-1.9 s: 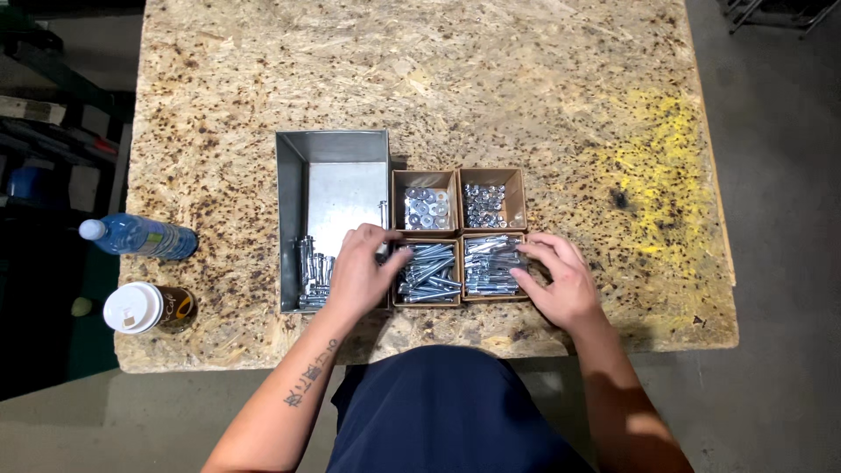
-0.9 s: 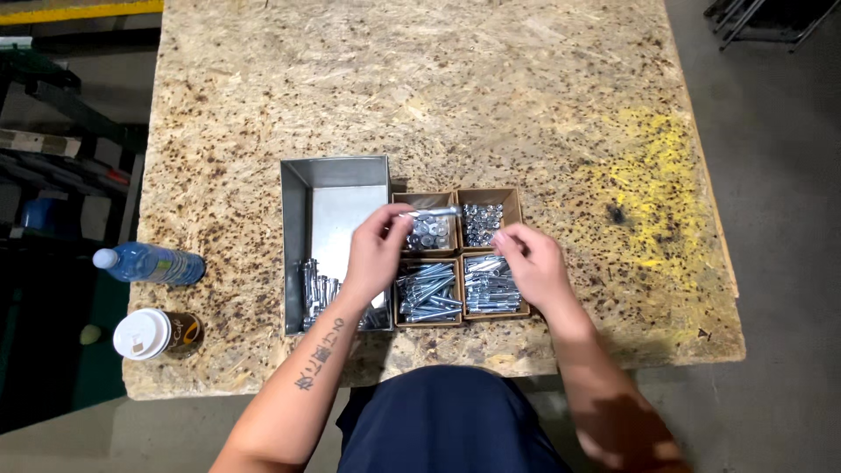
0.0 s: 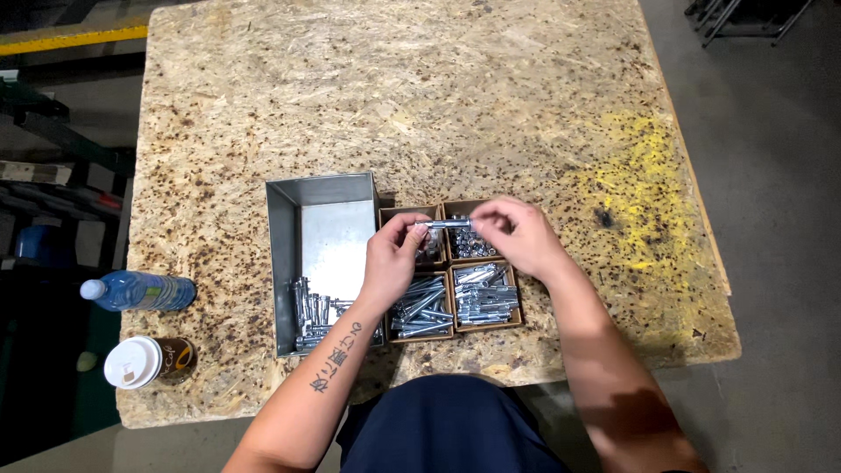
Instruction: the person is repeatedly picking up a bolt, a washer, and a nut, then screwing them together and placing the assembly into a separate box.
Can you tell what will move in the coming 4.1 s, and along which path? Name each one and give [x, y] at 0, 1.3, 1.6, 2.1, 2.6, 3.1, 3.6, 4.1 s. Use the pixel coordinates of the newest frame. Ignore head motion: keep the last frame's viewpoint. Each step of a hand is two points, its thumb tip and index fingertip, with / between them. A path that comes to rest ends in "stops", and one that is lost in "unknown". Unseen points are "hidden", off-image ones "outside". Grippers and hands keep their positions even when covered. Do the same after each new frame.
steel anchor bolt: [444, 223] [444, 273] [429, 315] [423, 342] [425, 346] [395, 370] [381, 361] [380, 367]
left hand: [422, 226]/[430, 220] [425, 278]/[433, 268] [411, 327]/[416, 318] [384, 323]/[387, 312] [350, 305]/[349, 297] [379, 317]/[368, 305] [318, 270]/[317, 268] [341, 294]/[350, 286]
right hand: [482, 219]/[475, 227] [473, 279]/[469, 267] [503, 312]/[503, 302] [497, 327]/[500, 313] [432, 366]/[438, 355] [416, 361]/[428, 361] [396, 363]/[395, 363] [392, 360]/[389, 360]

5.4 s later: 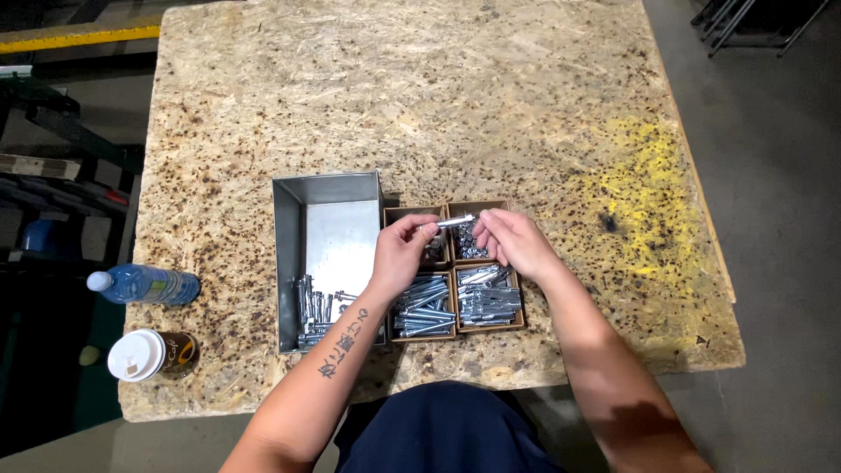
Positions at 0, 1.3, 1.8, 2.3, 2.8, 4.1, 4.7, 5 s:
steel anchor bolt: [452, 222] [455, 221] [461, 223] [458, 222] [428, 221] hidden hidden hidden
left hand: [436, 225]/[438, 216] [440, 222]/[442, 217] [444, 223]/[447, 218] [440, 223]/[443, 218] [414, 224]/[418, 219] [338, 289]/[337, 284] [336, 283]/[340, 276] [375, 242]/[373, 231]
right hand: [485, 215]/[477, 230] [489, 213]/[481, 225] [491, 215]/[482, 223] [487, 233]/[482, 220] [496, 230]/[498, 209] [507, 309]/[508, 289] [508, 303]/[508, 290] [486, 270]/[484, 266]

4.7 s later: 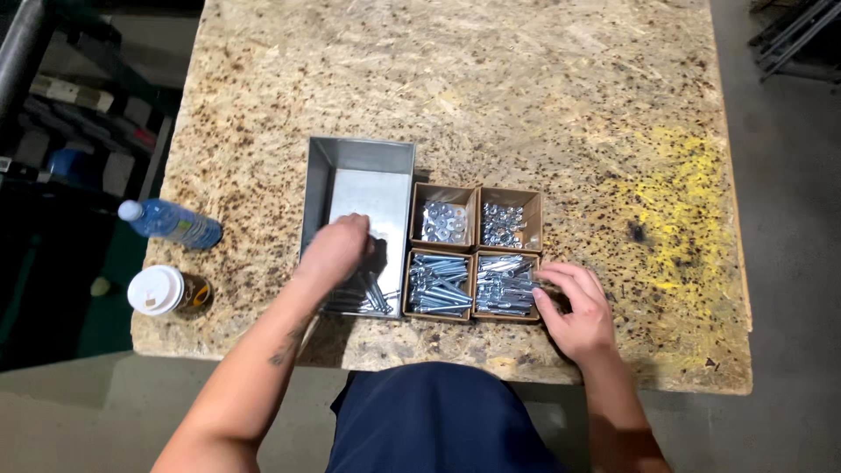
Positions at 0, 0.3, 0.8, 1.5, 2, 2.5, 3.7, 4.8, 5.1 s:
steel anchor bolt: hidden [428, 201] [481, 208] [466, 196] [427, 207] [435, 209] [456, 279] hidden hidden
left hand: [359, 245]/[364, 240] [409, 207]/[409, 197] [458, 209]/[461, 200] [447, 201]/[452, 191] [425, 216]/[423, 209] [428, 211]/[425, 202] [445, 285]/[445, 279] [368, 281]/[386, 277] [380, 313]/[389, 292]
right hand: [533, 289]/[535, 277] [516, 254]/[514, 249] [513, 207]/[508, 207] [553, 224]/[558, 197] [592, 258]/[596, 244] [722, 311]/[713, 300] [515, 284]/[513, 269] [528, 309]/[535, 291] [527, 306]/[530, 289]

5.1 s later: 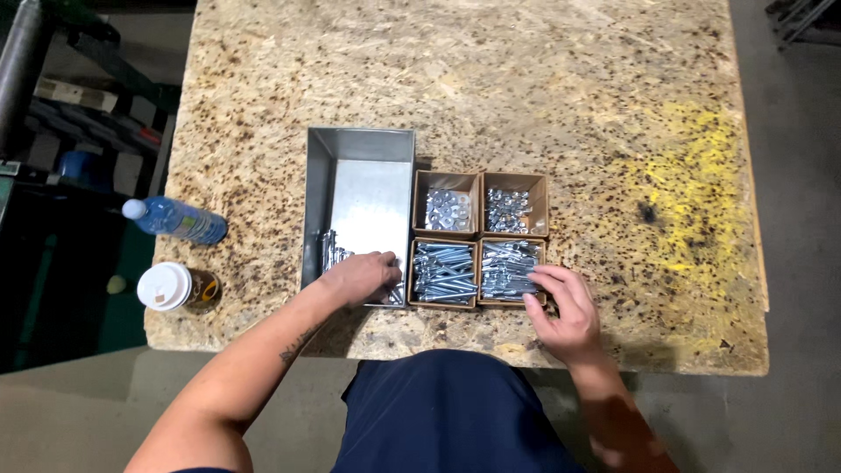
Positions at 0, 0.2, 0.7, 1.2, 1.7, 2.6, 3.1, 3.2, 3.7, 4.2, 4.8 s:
steel anchor bolt: hidden hidden hidden [439, 199] [480, 196] [462, 185] [470, 224] [469, 224] [454, 248] hidden hidden
steel bolt sleeve: hidden hidden hidden hidden hidden hidden hidden hidden [514, 251] [546, 249] [566, 247]
left hand: [380, 304]/[389, 282] [382, 287]/[389, 272] [369, 267]/[381, 260] [441, 204]/[438, 198] [473, 205]/[475, 192] [444, 190]/[451, 183] [451, 228]/[453, 217] [458, 233]/[463, 221] [444, 257]/[449, 246] [358, 235]/[358, 230] [370, 252]/[357, 259]
right hand: [526, 293]/[528, 276] [531, 290]/[534, 274] [535, 287]/[535, 273] [504, 216]/[498, 240] [516, 189]/[510, 215] [561, 195]/[560, 185] [501, 248]/[501, 227] [495, 247]/[493, 223] [522, 263]/[522, 251] [544, 270]/[546, 252] [584, 258]/[584, 240]

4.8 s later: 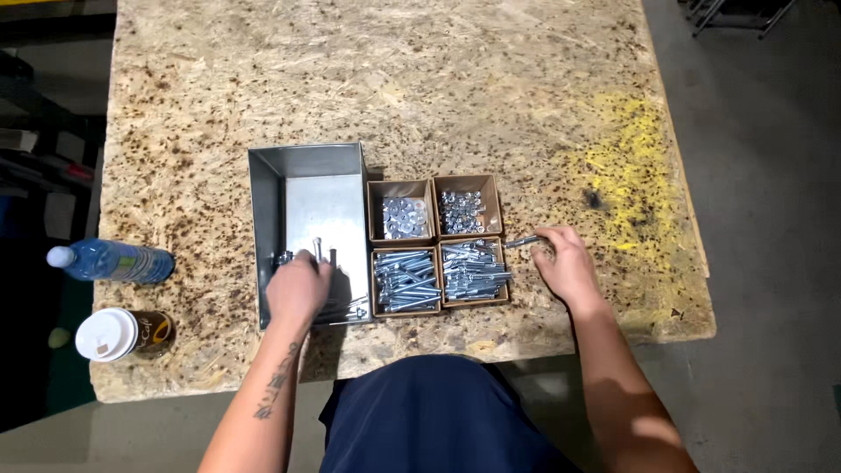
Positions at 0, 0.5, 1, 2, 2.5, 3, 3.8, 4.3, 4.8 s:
steel anchor bolt: [317, 251] [325, 232] [385, 229] [439, 194] [441, 197] [441, 199] [418, 195] [430, 230] [404, 269]
steel bolt sleeve: [523, 242] [506, 236] hidden hidden hidden hidden hidden hidden hidden
left hand: [331, 271]/[320, 279] [323, 235]/[322, 234] [378, 234]/[383, 222] [430, 197]/[432, 190] [437, 202]/[437, 196] [435, 203]/[437, 196] [413, 200]/[416, 196] [434, 234]/[430, 231] [394, 277]/[392, 265]
right hand: [541, 250]/[539, 233] [511, 253]/[515, 250] [455, 234]/[452, 240] [473, 203]/[473, 183] [473, 197]/[468, 206] [477, 190]/[470, 194] [500, 196]/[499, 175] [458, 237]/[454, 216] [486, 275]/[488, 262]

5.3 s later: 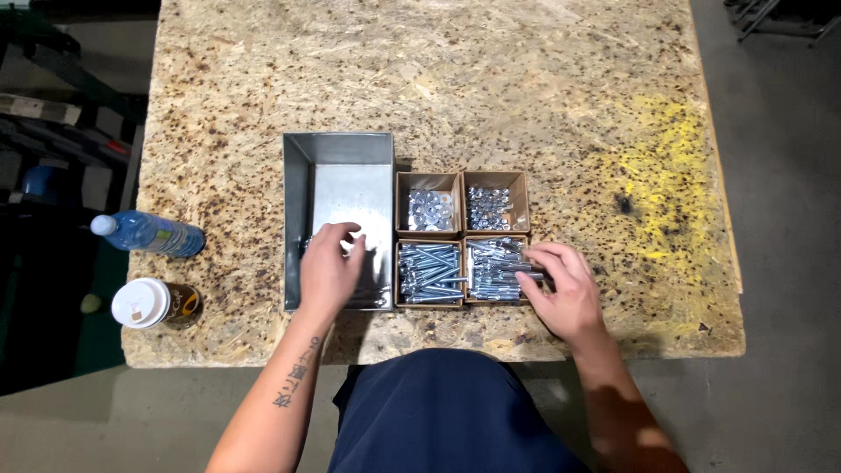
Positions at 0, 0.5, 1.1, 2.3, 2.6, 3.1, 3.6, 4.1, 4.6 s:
steel anchor bolt: hidden hidden [368, 224] [462, 198] [463, 194] [470, 192] [461, 191] [468, 192] hidden
left hand: [369, 240]/[364, 229] [378, 297]/[374, 286] [359, 233]/[362, 232] [455, 213]/[454, 205] [453, 202]/[453, 194] [461, 197]/[459, 190] [446, 195]/[446, 190] [453, 196]/[453, 188] [412, 209]/[409, 202]
right hand: [519, 276]/[524, 257] [503, 278]/[504, 265] [506, 267]/[503, 260] [499, 191]/[486, 195] [502, 190]/[494, 205] [516, 199]/[515, 174] [517, 193]/[516, 182] [516, 195]/[513, 185] [512, 209]/[514, 198]

